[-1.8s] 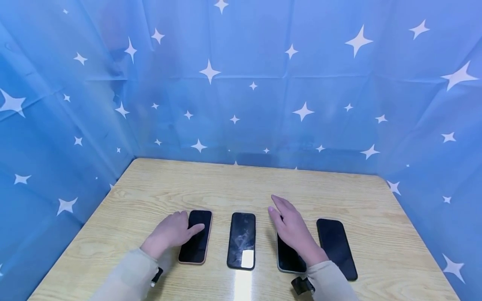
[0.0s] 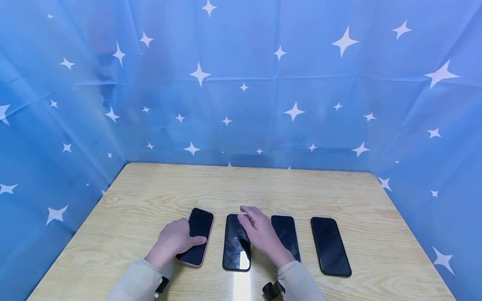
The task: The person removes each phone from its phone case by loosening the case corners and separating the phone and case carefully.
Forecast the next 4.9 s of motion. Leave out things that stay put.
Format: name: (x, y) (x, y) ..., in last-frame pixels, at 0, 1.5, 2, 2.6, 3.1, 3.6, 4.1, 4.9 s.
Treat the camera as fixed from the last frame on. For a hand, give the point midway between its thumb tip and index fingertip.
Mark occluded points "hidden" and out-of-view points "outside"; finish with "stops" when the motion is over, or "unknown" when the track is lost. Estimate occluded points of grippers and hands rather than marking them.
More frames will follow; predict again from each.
pink phone case: (196, 237) (243, 211) (249, 210) stops
black smartphone with teal edges: (196, 237) (243, 211) (249, 210) stops
left hand: (201, 237) (241, 210) (250, 218) (252, 224) stops
right hand: (246, 212) (261, 194) (266, 194) (269, 189) stops

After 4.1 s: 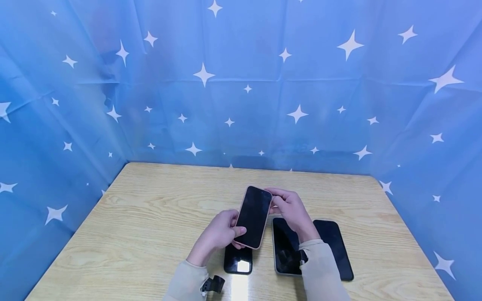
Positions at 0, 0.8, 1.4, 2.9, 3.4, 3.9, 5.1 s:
pink phone case: (253, 217) (251, 214) (246, 203) (242, 195) (242, 195) (240, 195) (236, 193)
black smartphone with teal edges: (253, 217) (251, 214) (246, 202) (242, 194) (242, 194) (241, 194) (236, 192)
left hand: (252, 228) (251, 225) (248, 214) (244, 206) (244, 206) (242, 204) (239, 203)
right hand: (274, 193) (273, 190) (264, 196) (256, 215) (255, 215) (253, 213) (253, 210)

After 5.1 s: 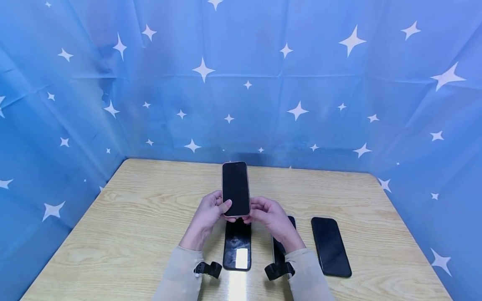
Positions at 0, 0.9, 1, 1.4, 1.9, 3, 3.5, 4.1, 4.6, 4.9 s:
pink phone case: (236, 190) (238, 192) (238, 192) (238, 194) (231, 192) (229, 194) (222, 197) (213, 202) (208, 201) (208, 202)
black smartphone with teal edges: (236, 189) (239, 191) (239, 191) (240, 193) (241, 191) (247, 191) (249, 192) (250, 191) (252, 189) (252, 187)
left hand: (238, 200) (240, 203) (241, 203) (241, 204) (240, 203) (230, 204) (221, 208) (211, 211) (206, 212) (206, 213)
right hand: (252, 207) (258, 215) (256, 213) (255, 212) (255, 212) (262, 209) (263, 209) (265, 209) (267, 206) (267, 203)

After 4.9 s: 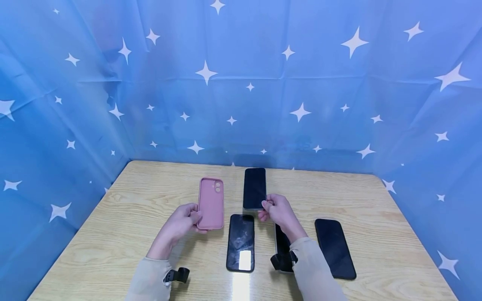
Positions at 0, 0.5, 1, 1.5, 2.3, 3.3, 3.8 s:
pink phone case: (211, 203) (212, 203) (213, 203) (212, 204) (211, 204) (207, 213) (205, 223)
black smartphone with teal edges: (255, 189) (251, 187) (248, 186) (245, 182) stops
left hand: (209, 214) (210, 213) (211, 214) (210, 215) (209, 215) (206, 224) (202, 233)
right hand: (270, 205) (267, 201) (261, 197) (258, 195) (258, 194) (263, 194) (265, 198)

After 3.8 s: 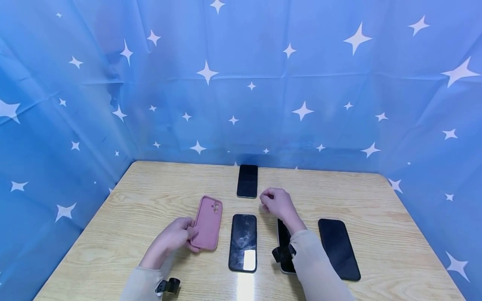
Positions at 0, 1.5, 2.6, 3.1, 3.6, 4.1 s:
pink phone case: (207, 223) (204, 240) (203, 235) stops
left hand: (204, 234) (194, 252) (231, 237) (237, 249) stops
right hand: (268, 198) (265, 207) (267, 210) (268, 214) stops

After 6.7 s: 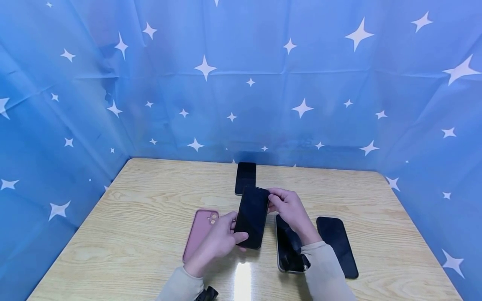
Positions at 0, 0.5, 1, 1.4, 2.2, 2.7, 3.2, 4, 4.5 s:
smartphone in black case: (252, 217) (251, 219) (253, 220) (254, 217) (249, 211) (246, 202) (244, 197) (247, 197) (248, 197)
left hand: (255, 230) (254, 230) (255, 230) (255, 226) (252, 220) (250, 213) (248, 210) stops
right hand: (273, 193) (273, 194) (274, 194) (271, 192) (268, 192) (263, 201) (259, 212) (262, 217) (262, 218)

